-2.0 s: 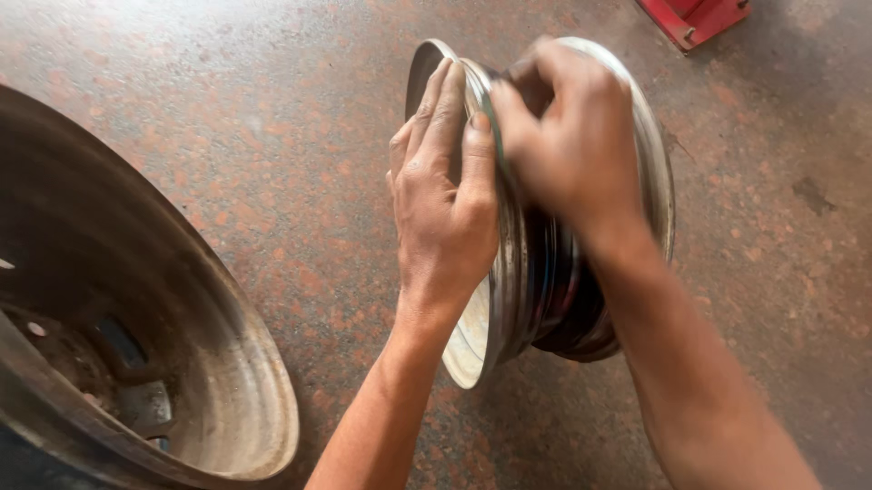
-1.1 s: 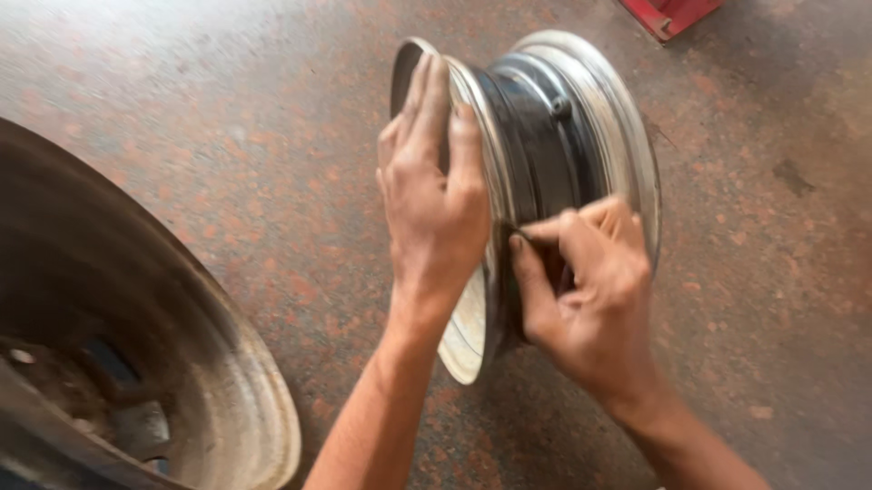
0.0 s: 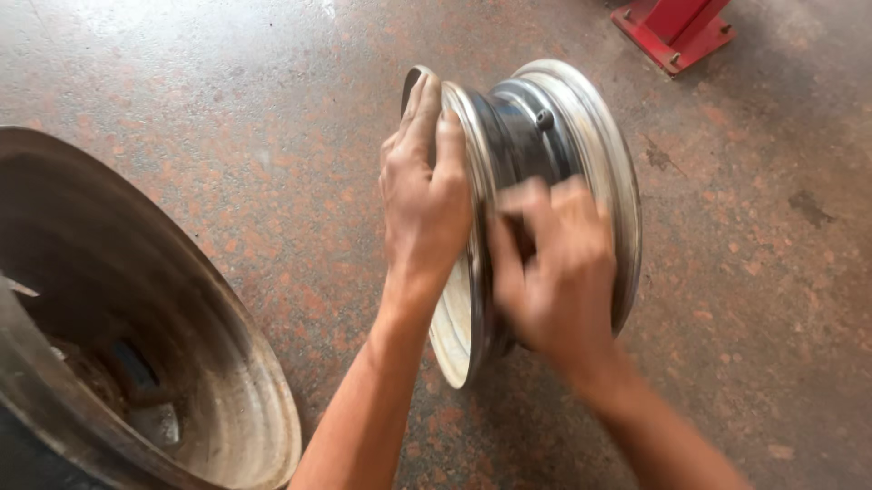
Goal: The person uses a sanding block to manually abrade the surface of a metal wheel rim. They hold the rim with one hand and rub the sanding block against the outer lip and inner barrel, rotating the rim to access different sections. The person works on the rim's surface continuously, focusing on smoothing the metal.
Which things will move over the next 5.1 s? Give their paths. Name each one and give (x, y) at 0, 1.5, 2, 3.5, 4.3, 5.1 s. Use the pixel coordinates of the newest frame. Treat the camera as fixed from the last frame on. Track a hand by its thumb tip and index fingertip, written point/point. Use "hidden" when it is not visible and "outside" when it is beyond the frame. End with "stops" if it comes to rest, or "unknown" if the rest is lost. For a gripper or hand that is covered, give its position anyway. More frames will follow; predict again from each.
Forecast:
black and silver metal wheel rim: (518, 218) (532, 261) (532, 243) (510, 220) (515, 232) (502, 214)
small dark brown sanding block: hidden (432, 115) (447, 99) (441, 194) hidden hidden
left hand: (451, 120)/(430, 77) (474, 287)/(459, 252) (468, 330)/(475, 337) (506, 308)/(478, 274) (486, 239)/(462, 264) (464, 210)/(451, 237)
right hand: (490, 192)/(503, 185) (434, 115)/(431, 99) (448, 87)/(438, 65) (443, 192)/(434, 168) (480, 140)/(435, 122) (476, 134)/(441, 112)

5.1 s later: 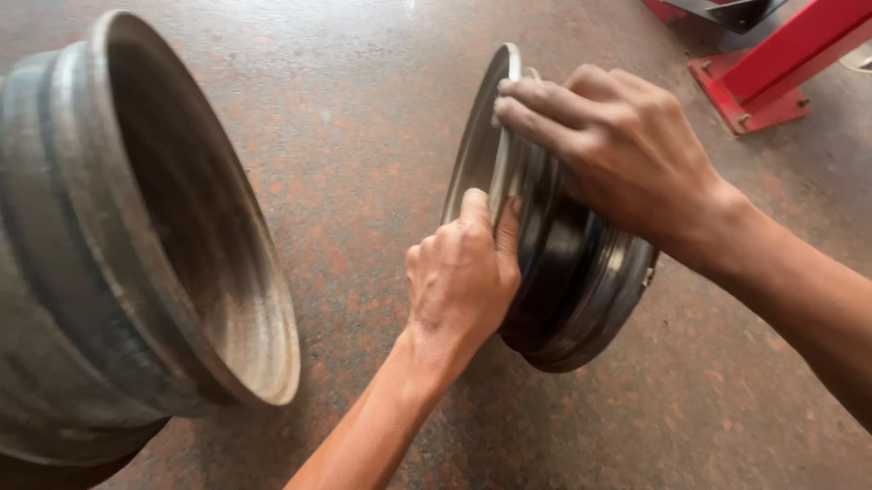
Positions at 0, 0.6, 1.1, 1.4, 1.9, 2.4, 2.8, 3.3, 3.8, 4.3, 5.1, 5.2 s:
black and silver metal wheel rim: (549, 215) (552, 211) (551, 210) (550, 185) (547, 199) (551, 199) (551, 183) (544, 172) (548, 190) (553, 180) (559, 158) (561, 167)
small dark brown sanding block: hidden hidden hidden hidden hidden (474, 156) (469, 170) (462, 187) hidden hidden hidden hidden
left hand: (513, 202)/(493, 227) (511, 204)/(490, 225) (503, 222)/(487, 237) (495, 247)/(482, 255) (511, 230)/(488, 227) (513, 223)/(487, 222) (504, 222)/(485, 238) (498, 213)/(476, 233) (511, 229)/(483, 247) (519, 233)/(505, 256) (513, 201)/(510, 160) (510, 203)/(505, 166)
right hand: (541, 134)/(513, 107) (535, 144)/(501, 113) (555, 141)/(519, 96) (546, 110)/(486, 95) (534, 149)/(480, 118) (542, 188)/(489, 162) (552, 166)/(493, 147) (500, 235)/(464, 199) (566, 143)/(501, 97) (539, 162)/(502, 124) (543, 198)/(530, 141) (559, 149)/(521, 79)

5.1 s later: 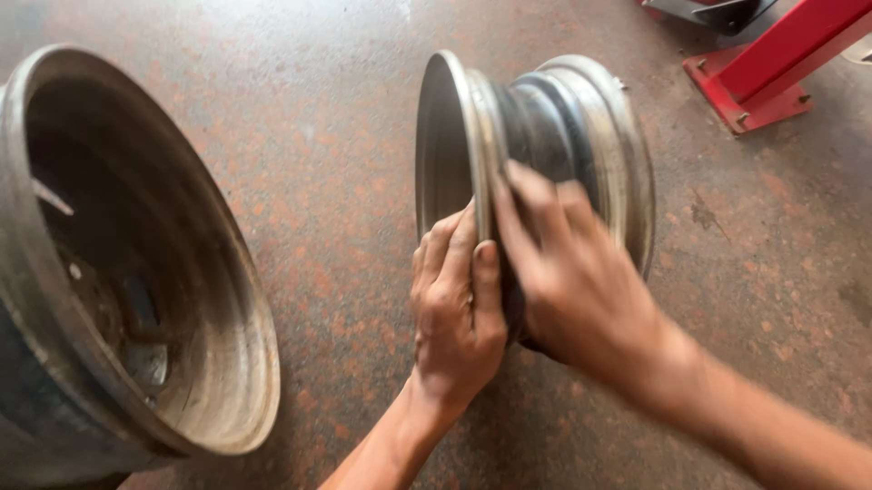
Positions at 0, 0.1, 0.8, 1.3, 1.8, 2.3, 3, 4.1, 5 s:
black and silver metal wheel rim: (534, 201) (537, 209) (457, 198) (514, 270) (588, 293) (637, 303) (657, 299) (668, 307) (674, 320)
small dark brown sanding block: hidden hidden (565, 48) (643, 226) (780, 311) (769, 224) (829, 252) (810, 249) (759, 226)
left hand: (485, 249)/(483, 202) (482, 251)/(479, 207) (336, 194)/(344, 230) (389, 200)/(388, 222) (500, 197)/(495, 184) (630, 286)/(571, 195) (677, 296)/(625, 206) (696, 317)/(647, 220) (713, 320)/(662, 231)
right hand: (523, 238)/(506, 179) (538, 184)/(495, 112) (565, 64)/(553, 48) (632, 246)/(652, 228) (784, 309)/(788, 290) (729, 231)/(748, 218) (778, 245)/(799, 236) (781, 253)/(782, 238) (731, 242)/(747, 223)

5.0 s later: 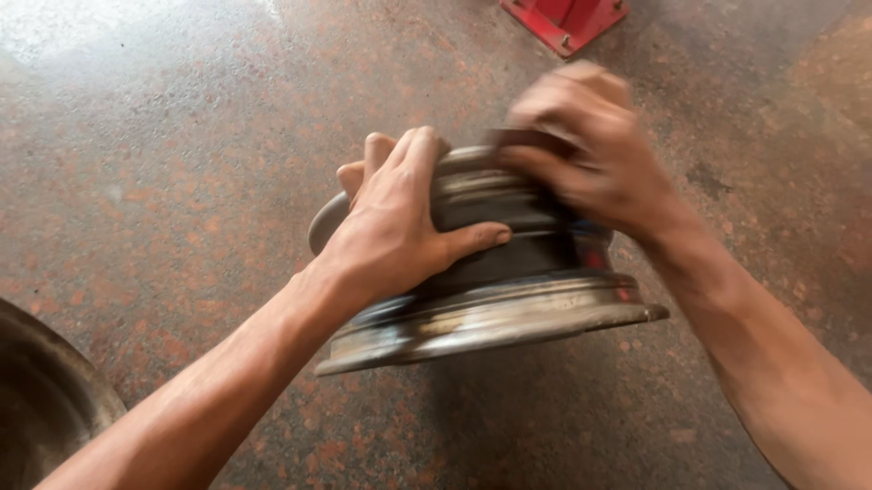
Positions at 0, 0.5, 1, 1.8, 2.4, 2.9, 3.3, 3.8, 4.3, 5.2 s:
small dark brown sanding block: (531, 142) (587, 149) (515, 155) (590, 175) (580, 172) (538, 158) (574, 154) (547, 156) (592, 163) (581, 161)
left hand: (507, 245)/(450, 172) (502, 247)/(446, 174) (494, 244)/(439, 174) (495, 238)/(439, 165) (490, 240)/(438, 170) (495, 240)/(442, 166) (492, 237)/(437, 160) (488, 234)/(436, 164) (482, 232)/(427, 155) (468, 233)/(414, 158)
right hand: (514, 164)/(522, 142) (550, 159)/(565, 140) (515, 171)/(531, 160) (577, 181)/(587, 175) (561, 166)/(567, 159) (550, 166)/(559, 161) (559, 163)/(569, 161) (551, 157)/(561, 156) (569, 157)/(581, 155) (559, 149)/(568, 151)

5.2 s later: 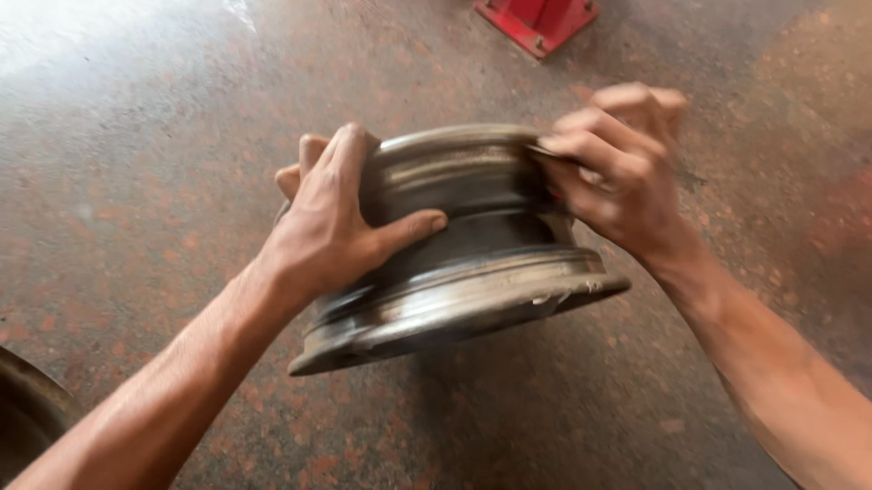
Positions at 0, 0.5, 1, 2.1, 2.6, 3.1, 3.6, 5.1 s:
black and silver metal wheel rim: (450, 245) (450, 244) (421, 239) (393, 235) (397, 227) (395, 228) (393, 229) (406, 213)
small dark brown sanding block: (548, 152) (506, 148) (549, 154) (446, 131) (469, 127) (440, 133) (477, 128) (504, 106)
left hand: (441, 228)/(384, 158) (420, 232)/(366, 165) (348, 233)/(296, 164) (364, 225)/(297, 161) (361, 225)/(292, 156) (363, 222)/(297, 156) (362, 221)/(292, 152) (372, 211)/(309, 146)
right hand: (526, 142)/(535, 144) (512, 151)/(525, 150) (519, 148)/(528, 144) (445, 146)/(455, 144) (455, 130)/(469, 133) (442, 135)/(452, 131) (461, 130)/(472, 129) (478, 107)/(477, 98)

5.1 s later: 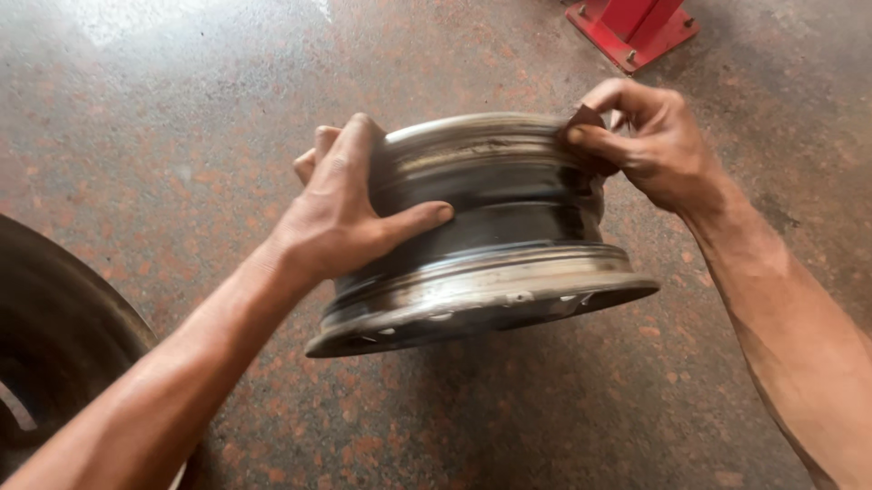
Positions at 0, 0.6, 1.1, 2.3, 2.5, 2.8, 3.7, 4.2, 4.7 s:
black and silver metal wheel rim: (473, 231) (485, 243) (497, 237) (478, 270) (482, 275) (483, 271) stops
small dark brown sanding block: (586, 133) (479, 130) (622, 145) (559, 149) (533, 152) (510, 143) (558, 144) (502, 145) (583, 156)
left hand: (441, 227)/(386, 158) (498, 223)/(444, 148) (397, 180)/(387, 202) (477, 162)/(424, 210) (476, 165)/(424, 211) (465, 166)/(415, 212) (466, 158)/(416, 204) (467, 156)/(420, 205) (466, 166)/(412, 209)
right hand: (559, 133)/(558, 124) (483, 151)/(478, 132) (615, 157)/(611, 165) (526, 177)/(543, 79) (528, 178)/(535, 82) (511, 170)/(507, 92) (538, 158)/(524, 157) (518, 162)/(507, 167) (546, 169)/(555, 139)

